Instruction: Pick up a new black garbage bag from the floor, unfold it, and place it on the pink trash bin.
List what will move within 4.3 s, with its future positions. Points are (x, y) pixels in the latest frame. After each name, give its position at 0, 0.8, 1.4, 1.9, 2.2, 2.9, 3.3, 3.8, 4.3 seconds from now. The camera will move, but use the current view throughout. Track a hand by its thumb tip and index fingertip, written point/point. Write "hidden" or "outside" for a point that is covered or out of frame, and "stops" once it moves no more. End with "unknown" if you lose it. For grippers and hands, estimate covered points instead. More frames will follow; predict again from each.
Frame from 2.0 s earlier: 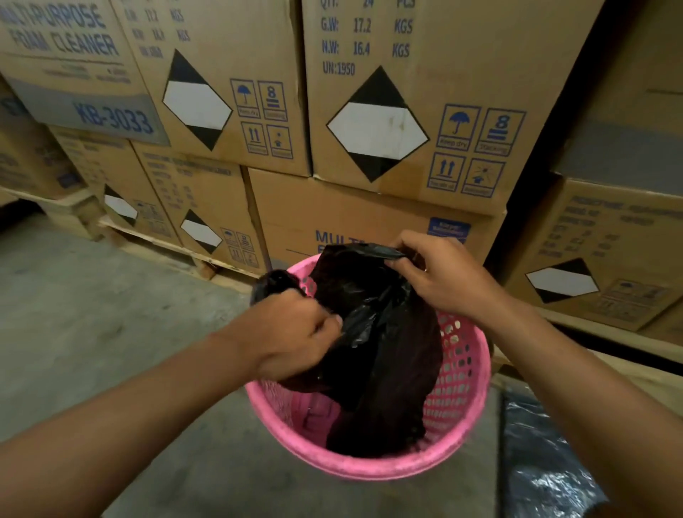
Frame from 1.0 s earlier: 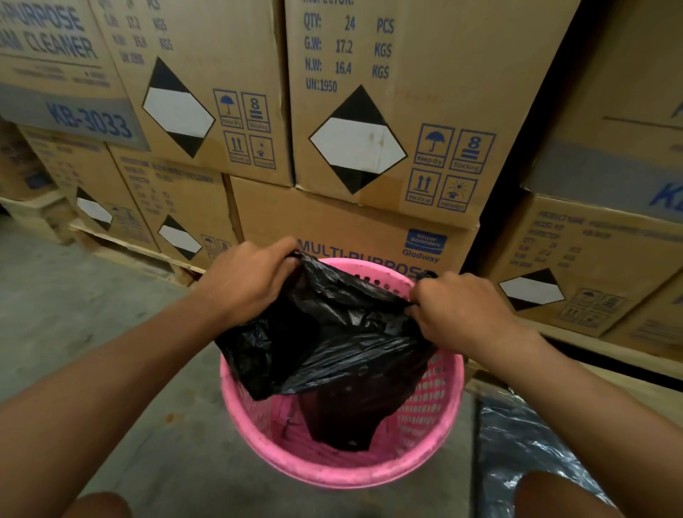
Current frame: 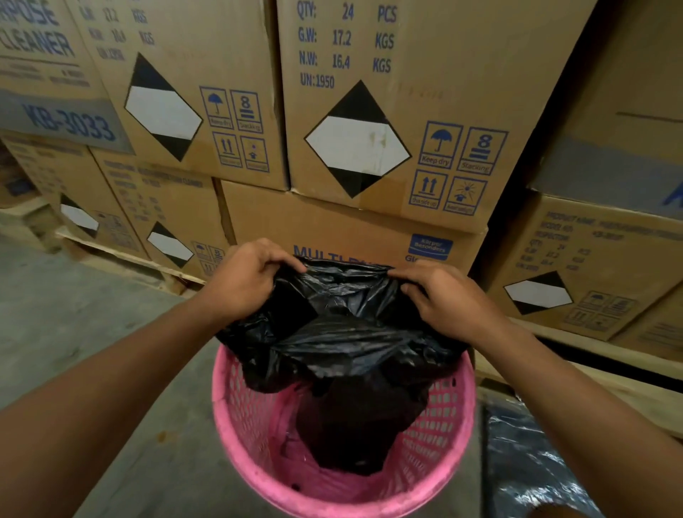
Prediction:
black garbage bag: (344, 350) (340, 343) (339, 331) (336, 333) (338, 335) (341, 343) (341, 343) (346, 354) (342, 354)
left hand: (272, 262)/(303, 272) (287, 266)/(288, 279) (283, 248)/(299, 251) (275, 262)/(298, 253) (290, 260)/(312, 254) (300, 265)/(313, 260) (310, 278)/(317, 263) (309, 289)/(310, 293) (302, 297)/(327, 271)
right hand: (404, 284)/(387, 270) (402, 290)/(392, 265) (408, 282)/(384, 271) (404, 284)/(377, 254) (395, 289)/(373, 259) (390, 279)/(392, 269) (395, 288)/(390, 266) (388, 293)/(399, 294) (378, 293)/(354, 261)

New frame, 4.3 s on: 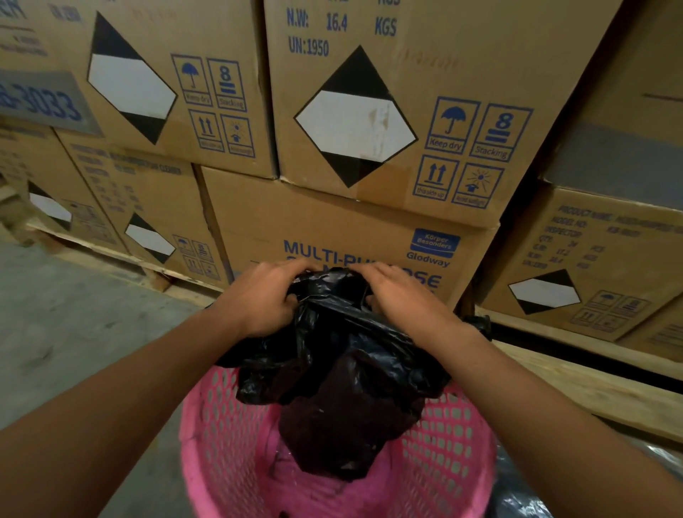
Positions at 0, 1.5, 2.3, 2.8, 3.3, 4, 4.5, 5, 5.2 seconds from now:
black garbage bag: (336, 361) (324, 359) (314, 355) (322, 358) (323, 355) (335, 348) (305, 378) (306, 381) (311, 387)
left hand: (291, 298)/(320, 270) (253, 328)/(260, 274) (261, 311)/(270, 278) (259, 310)/(281, 259) (279, 305)/(286, 280) (347, 377)/(355, 370) (279, 398)/(296, 383) (218, 450)/(187, 352) (212, 453)/(171, 364)
right hand: (376, 293)/(350, 258) (384, 327)/(378, 271) (397, 334)/(397, 275) (419, 339)/(427, 280) (414, 357)/(420, 293) (403, 342)/(419, 293) (383, 336)/(408, 271) (328, 311)/(338, 259) (265, 322)/(244, 283)

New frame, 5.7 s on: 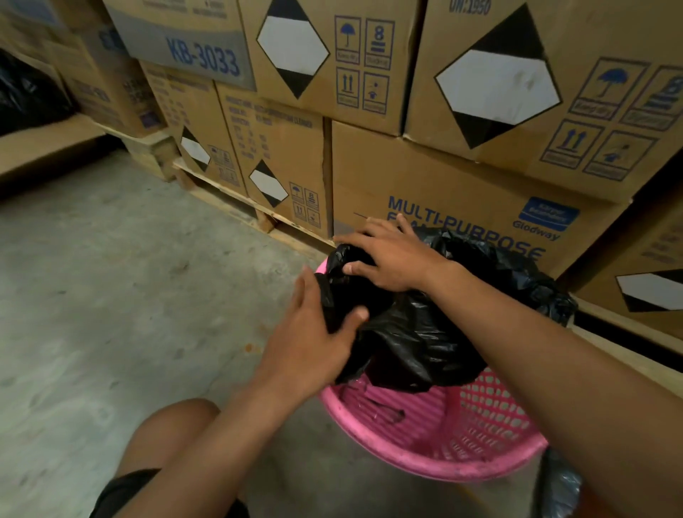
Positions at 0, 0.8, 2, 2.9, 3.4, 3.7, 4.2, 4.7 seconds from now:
black garbage bag: (416, 320) (413, 319) (432, 340) (429, 342) (437, 378) (439, 374) (437, 383) (432, 380)
left hand: (364, 307)/(309, 256) (365, 361)/(314, 271) (381, 399)/(311, 298) (399, 427)/(423, 373) (419, 467)/(438, 458) (407, 473)/(418, 463) (391, 438)/(380, 393) (389, 418)/(331, 306)
right hand: (344, 267)/(335, 231) (470, 320)/(506, 249) (533, 370)/(535, 294) (534, 410)/(525, 315) (544, 471)/(513, 416) (545, 451)/(526, 418) (531, 442)/(533, 416) (480, 472)/(461, 409)

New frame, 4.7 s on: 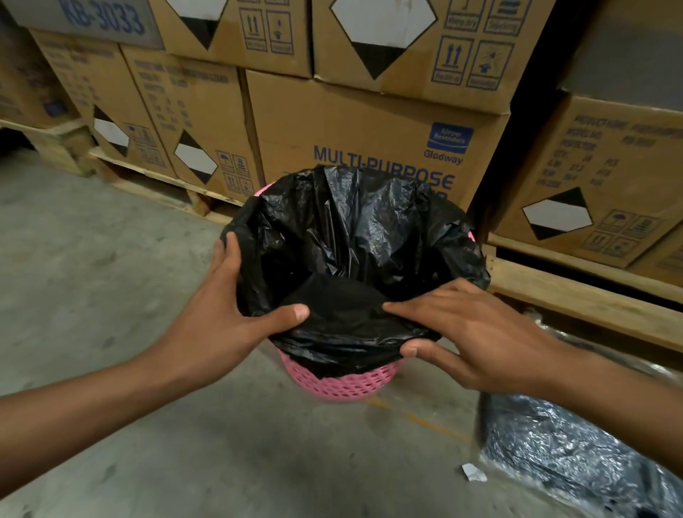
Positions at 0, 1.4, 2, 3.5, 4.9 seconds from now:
black garbage bag: (352, 272) (360, 286) (356, 265) (354, 245) (360, 275)
left hand: (310, 303)/(250, 221) (279, 225)/(302, 165) (308, 207)/(287, 157) (284, 284)/(241, 208) (293, 250)/(269, 188)
right hand: (402, 343)/(386, 306) (383, 213)/(365, 158) (353, 220)/(360, 178) (319, 373)/(297, 334) (407, 250)/(393, 213)

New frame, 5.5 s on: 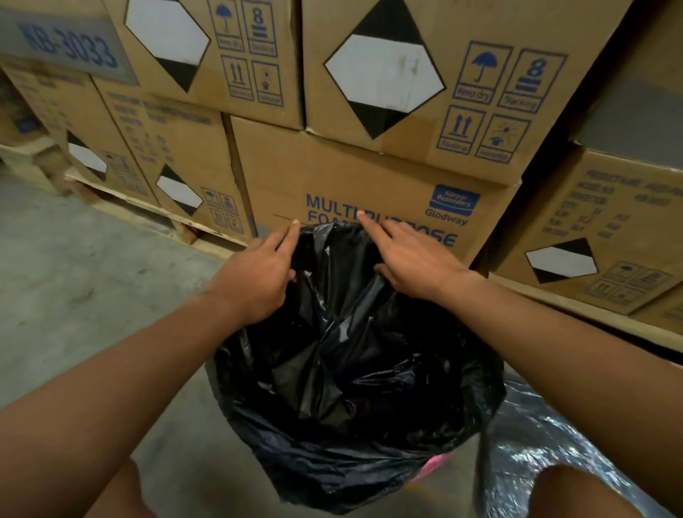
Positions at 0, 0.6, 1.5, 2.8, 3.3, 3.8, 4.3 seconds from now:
left hand: (293, 272)/(296, 214) (315, 242)/(313, 207) (281, 287)/(269, 229) (361, 489)/(364, 459) (290, 456)/(312, 415) (273, 389)/(203, 330) (301, 376)/(204, 331)
right hand: (379, 266)/(362, 210) (356, 258)/(350, 209) (401, 271)/(382, 223) (423, 461)/(408, 427) (428, 468)/(408, 428) (430, 327)/(442, 272) (429, 306)/(456, 259)

